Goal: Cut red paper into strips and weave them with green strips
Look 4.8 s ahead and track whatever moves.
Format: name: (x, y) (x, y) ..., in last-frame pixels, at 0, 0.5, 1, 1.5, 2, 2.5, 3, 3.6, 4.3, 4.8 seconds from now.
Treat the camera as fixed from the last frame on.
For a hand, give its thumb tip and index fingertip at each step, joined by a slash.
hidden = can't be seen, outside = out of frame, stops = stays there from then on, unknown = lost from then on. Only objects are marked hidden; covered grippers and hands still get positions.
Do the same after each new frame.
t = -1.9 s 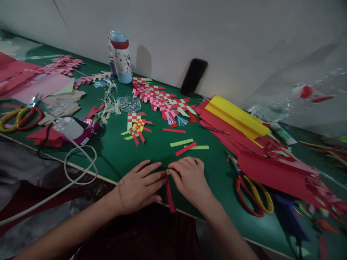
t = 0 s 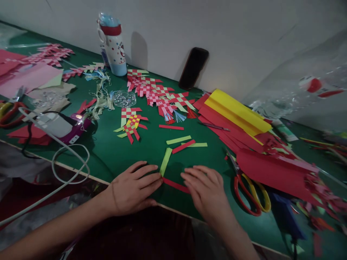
folded red paper strip: (176, 186) (176, 186) (174, 186) (173, 186) (172, 185) (173, 186) (166, 179) (185, 186) (181, 184) (183, 179)
folded green paper strip: (166, 162) (165, 162) (164, 162) (164, 162) (164, 162) (164, 162) (168, 157) (192, 156) (188, 158) (188, 156)
folded red paper strip: (184, 147) (181, 147) (197, 148) (189, 150) stops
left hand: (156, 202)/(163, 181) (157, 201)/(163, 181) (157, 199)/(162, 181) (157, 201)/(162, 181) (157, 201)/(161, 181) (157, 201)/(162, 182) (158, 180)/(158, 155) (184, 164)/(179, 166) (181, 169)/(177, 167) (178, 161)/(174, 162)
right hand: (189, 178)/(180, 174) (192, 145)/(185, 140) (190, 155)/(192, 157) (189, 155)/(191, 162) (169, 152)/(168, 148) (169, 152)/(169, 152) (176, 150)/(178, 147) (205, 150)/(207, 141) (185, 158)/(185, 157) (187, 154)/(187, 153)

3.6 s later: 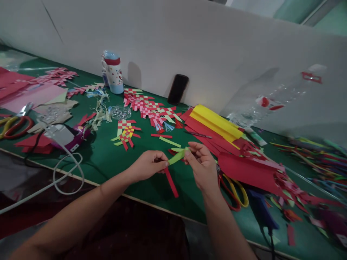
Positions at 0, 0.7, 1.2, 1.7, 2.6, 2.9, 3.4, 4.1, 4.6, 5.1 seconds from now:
folded red paper strip: (172, 183) (169, 182) (171, 177) (171, 178) (166, 181) (163, 186) (160, 195) (161, 188) (155, 185) (156, 185)
folded green paper strip: (177, 157) (174, 159) (174, 157) (174, 157) (173, 159) (170, 159) (160, 171) (153, 167) stops
left hand: (170, 164)/(167, 167) (168, 168)/(166, 168) (165, 161)/(163, 163) (166, 163)/(164, 164) (165, 170)/(165, 163) (160, 172)/(159, 167) (141, 184)/(146, 182) (141, 195)/(149, 187) (143, 203)/(149, 185) (144, 201)/(150, 185)
right hand: (186, 150)/(188, 145) (171, 158)/(172, 159) (173, 156)/(174, 156) (172, 156)/(173, 156) (172, 157)/(172, 158) (164, 163)/(165, 163) (152, 176)/(156, 181) (162, 174)/(163, 166) (161, 186)/(155, 184) (162, 186)/(155, 184)

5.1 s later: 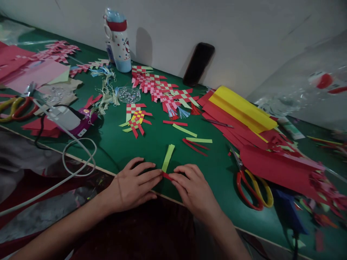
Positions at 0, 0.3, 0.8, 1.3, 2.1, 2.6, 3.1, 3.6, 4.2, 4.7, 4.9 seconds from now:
folded red paper strip: (169, 178) (168, 177) (167, 176) (171, 179) (179, 183) (179, 183) (178, 183) (178, 182) (180, 182) stops
folded green paper strip: (168, 158) (169, 158) (170, 158) (170, 158) (170, 159) (170, 159) (170, 158) (171, 161) (175, 187) (178, 185) (178, 184)
folded red paper strip: (195, 147) (195, 147) (195, 147) (195, 147) (194, 148) (186, 147) (183, 143) (180, 141) (180, 141) (181, 145) (180, 158)
left hand: (156, 193)/(162, 177) (157, 194)/(162, 177) (158, 198)/(162, 177) (157, 195)/(162, 178) (161, 200)/(166, 177) (160, 198)/(166, 177) (161, 196)/(166, 176) (161, 196)/(166, 175) (162, 193)/(164, 177) stops
right hand: (176, 179)/(168, 176) (176, 180)/(167, 175) (176, 180)/(166, 173) (174, 179)/(164, 173) (200, 155)/(198, 149) (193, 150)/(191, 149) (184, 147)/(183, 141) (174, 158)/(174, 159) (191, 165)/(188, 159) (190, 151)/(190, 152) (190, 163)/(188, 164)

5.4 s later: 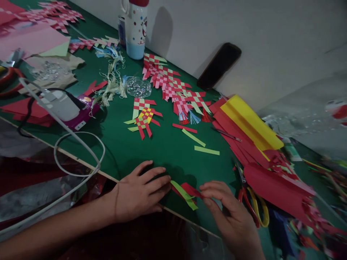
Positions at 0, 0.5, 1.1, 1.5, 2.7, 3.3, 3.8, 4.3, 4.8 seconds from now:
folded red paper strip: (178, 192) (187, 198) (181, 194) (181, 194) (183, 194) (181, 194) (181, 193) (178, 191) (176, 191)
folded green paper strip: (184, 195) (183, 198) (185, 192) (185, 191) (179, 167) stops
folded red paper strip: (192, 191) (195, 194) (197, 187) (193, 192) (184, 177) (180, 185) (179, 185) stops
right hand: (208, 198)/(203, 198) (210, 196)/(205, 195) (212, 192)/(206, 191) (206, 193)/(201, 192) (193, 177)/(186, 174) (186, 185)/(179, 180) (185, 186)/(178, 179) (185, 186)/(174, 181) (185, 192)/(174, 183)

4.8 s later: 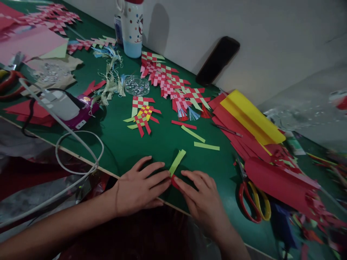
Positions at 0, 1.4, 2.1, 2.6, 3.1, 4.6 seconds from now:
folded red paper strip: (176, 186) (183, 191) hidden hidden hidden (176, 185)
folded green paper strip: (177, 162) (176, 168) (173, 180) (173, 184) (174, 182) (177, 163)
folded red paper strip: (176, 181) (185, 187) (172, 177) (174, 180) (173, 178) (176, 180)
left hand: (164, 201)/(170, 182) (165, 200)/(170, 183) (165, 196)/(169, 181) (165, 193)/(169, 183) (164, 192)/(169, 184) (164, 202)/(170, 182)
right hand: (185, 187)/(174, 179) (174, 168)/(171, 160) (179, 179)/(174, 185) (178, 185)/(174, 191) (180, 181)/(174, 184) (179, 185)/(174, 176)

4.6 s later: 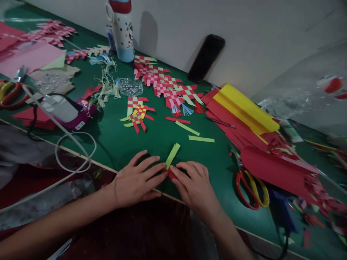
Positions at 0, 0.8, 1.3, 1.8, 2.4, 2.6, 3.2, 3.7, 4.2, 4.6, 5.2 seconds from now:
folded red paper strip: (172, 176) (179, 182) stops
folded red paper strip: (172, 171) (182, 177) (182, 177) stops
folded red paper strip: (178, 120) (178, 120) (178, 120) (179, 117) (204, 134) (201, 158) (186, 162) (192, 168) (186, 154) (186, 153) (185, 151)
folded green paper strip: (201, 139) (200, 139) (196, 143) stops
right hand: (175, 176)/(170, 168) (206, 141)/(203, 136) (204, 141)/(201, 138) (187, 122)/(184, 119) (202, 144)/(210, 136) (199, 164)/(211, 158) (192, 169)/(181, 161) (190, 158)/(188, 159) (185, 144)/(183, 146) (186, 142)/(185, 144) (185, 141)/(183, 142)

